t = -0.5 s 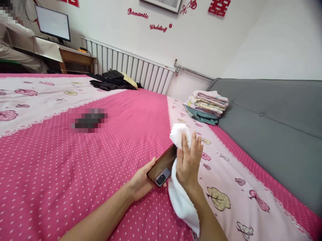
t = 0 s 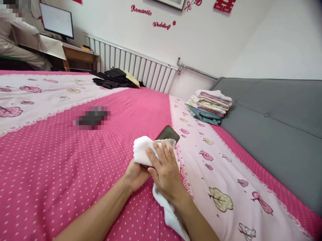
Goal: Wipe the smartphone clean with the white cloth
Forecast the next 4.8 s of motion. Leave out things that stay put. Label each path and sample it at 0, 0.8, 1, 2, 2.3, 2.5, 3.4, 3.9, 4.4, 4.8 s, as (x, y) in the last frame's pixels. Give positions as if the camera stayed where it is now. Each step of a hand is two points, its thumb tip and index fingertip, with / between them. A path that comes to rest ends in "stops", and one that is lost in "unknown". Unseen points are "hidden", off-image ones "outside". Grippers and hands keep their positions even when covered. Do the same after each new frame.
smartphone with iridescent brown back: (165, 137) (165, 160) (161, 161) (161, 148) (153, 140) (155, 139) (145, 138) (150, 141) (162, 158) (161, 158)
white cloth: (157, 167) (174, 179) (171, 178) (166, 190) (160, 192) (164, 192) (157, 195) (169, 188) (183, 186) (177, 185)
left hand: (148, 153)/(153, 144) (155, 152)/(168, 154) (154, 152)/(166, 153) (148, 147)/(161, 149) (143, 141)/(153, 140) (146, 141)/(150, 136) (152, 149)/(149, 142) (146, 147)/(150, 142) (149, 146)/(170, 156) (154, 152)/(170, 158)
right hand: (149, 167)/(147, 149) (176, 151)/(176, 136) (169, 154)/(166, 139) (165, 154)/(173, 140) (146, 166)/(157, 145) (153, 160)/(156, 149) (152, 163)/(160, 142) (169, 149)/(168, 149) (182, 149)/(179, 147) (180, 148)/(182, 133)

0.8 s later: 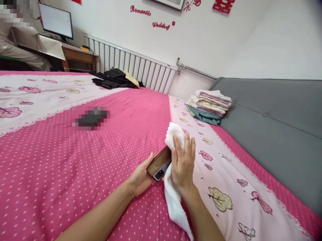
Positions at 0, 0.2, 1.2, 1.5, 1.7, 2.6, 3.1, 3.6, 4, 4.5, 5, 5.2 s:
smartphone with iridescent brown back: (164, 160) (160, 161) (161, 148) (152, 140) (154, 139) (144, 138) (149, 141) (161, 158) (160, 158) (164, 133) (161, 161) (148, 159)
white cloth: (174, 179) (170, 178) (165, 190) (159, 192) (163, 192) (156, 195) (168, 187) (182, 186) (176, 185) (161, 175) (175, 185) (165, 175)
left hand: (154, 152)/(167, 154) (153, 152)/(165, 153) (147, 147)/(161, 149) (142, 141)/(152, 140) (145, 141)/(149, 136) (152, 149)/(148, 142) (146, 147)/(150, 142) (149, 146)/(169, 156) (153, 152)/(169, 158) (149, 154)/(156, 152) (154, 155)/(169, 165) (143, 149)/(154, 151)
right hand: (175, 151)/(175, 136) (168, 154)/(165, 139) (164, 154)/(172, 140) (145, 166)/(157, 145) (152, 160)/(156, 149) (151, 163)/(160, 142) (169, 149)/(167, 149) (181, 149)/(178, 147) (179, 148)/(182, 133) (149, 165)/(151, 145) (172, 152)/(179, 135) (155, 164)/(157, 142)

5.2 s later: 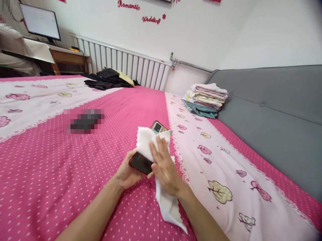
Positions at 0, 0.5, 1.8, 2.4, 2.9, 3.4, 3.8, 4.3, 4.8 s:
smartphone with iridescent brown back: (144, 159) (155, 161) (147, 147) (149, 150) (144, 146) (149, 152) (146, 149) (142, 147) (147, 151)
white cloth: (161, 174) (169, 172) (163, 181) (179, 163) (170, 175) (170, 175) (166, 179) (176, 159) (181, 168)
left hand: (138, 150)/(149, 151) (147, 155)/(164, 161) (138, 148)/(145, 148) (140, 148)/(156, 147) (137, 147)/(149, 144) (143, 150)/(152, 150) (141, 148)/(151, 148) (137, 147)/(146, 145) (142, 149)/(151, 148)
right hand: (151, 164)/(152, 142) (166, 153)/(171, 134) (157, 173)/(151, 174) (209, 138)/(208, 139) (181, 147)/(182, 143) (164, 163)/(169, 150) (162, 161)/(161, 149) (190, 151)/(188, 135) (172, 163)/(173, 155)

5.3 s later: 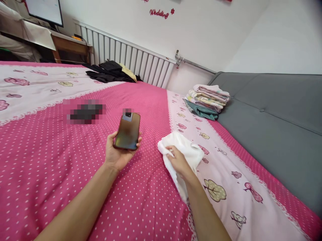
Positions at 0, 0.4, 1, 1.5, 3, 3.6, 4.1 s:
smartphone with iridescent brown back: (128, 131) (98, 112) (139, 145) (113, 130) (109, 127) (105, 119) (126, 134)
white cloth: (181, 158) (169, 156) (167, 157) (151, 154) (155, 154) (144, 161) (148, 163)
left hand: (120, 132)/(134, 127) (81, 120)/(105, 110) (137, 142)/(142, 142) (110, 128)/(118, 126) (103, 127)/(112, 124) (90, 121)/(107, 113) (120, 132)/(132, 130)
right hand: (168, 154)/(165, 147) (143, 161)/(142, 145) (191, 155)/(196, 145) (187, 163)/(180, 154) (140, 175)/(137, 164) (119, 185)/(115, 166) (178, 168)/(180, 157)

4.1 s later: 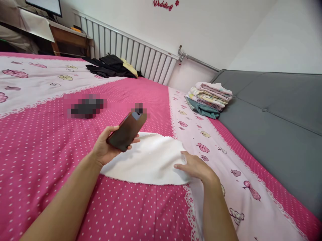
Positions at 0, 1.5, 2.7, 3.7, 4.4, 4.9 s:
smartphone with iridescent brown back: (127, 130) (146, 156) hidden hidden hidden hidden
white cloth: (148, 159) (145, 164) (160, 166) (147, 161) (146, 160) (147, 158)
left hand: (122, 128)/(133, 126) (124, 141)/(114, 139) (153, 159)/(152, 146) (132, 154)/(139, 145) stops
right hand: (178, 165)/(181, 154) (164, 151)/(167, 142) (176, 148)/(180, 142) (138, 150)/(145, 140) (138, 153)/(144, 142) (139, 161)/(140, 149)

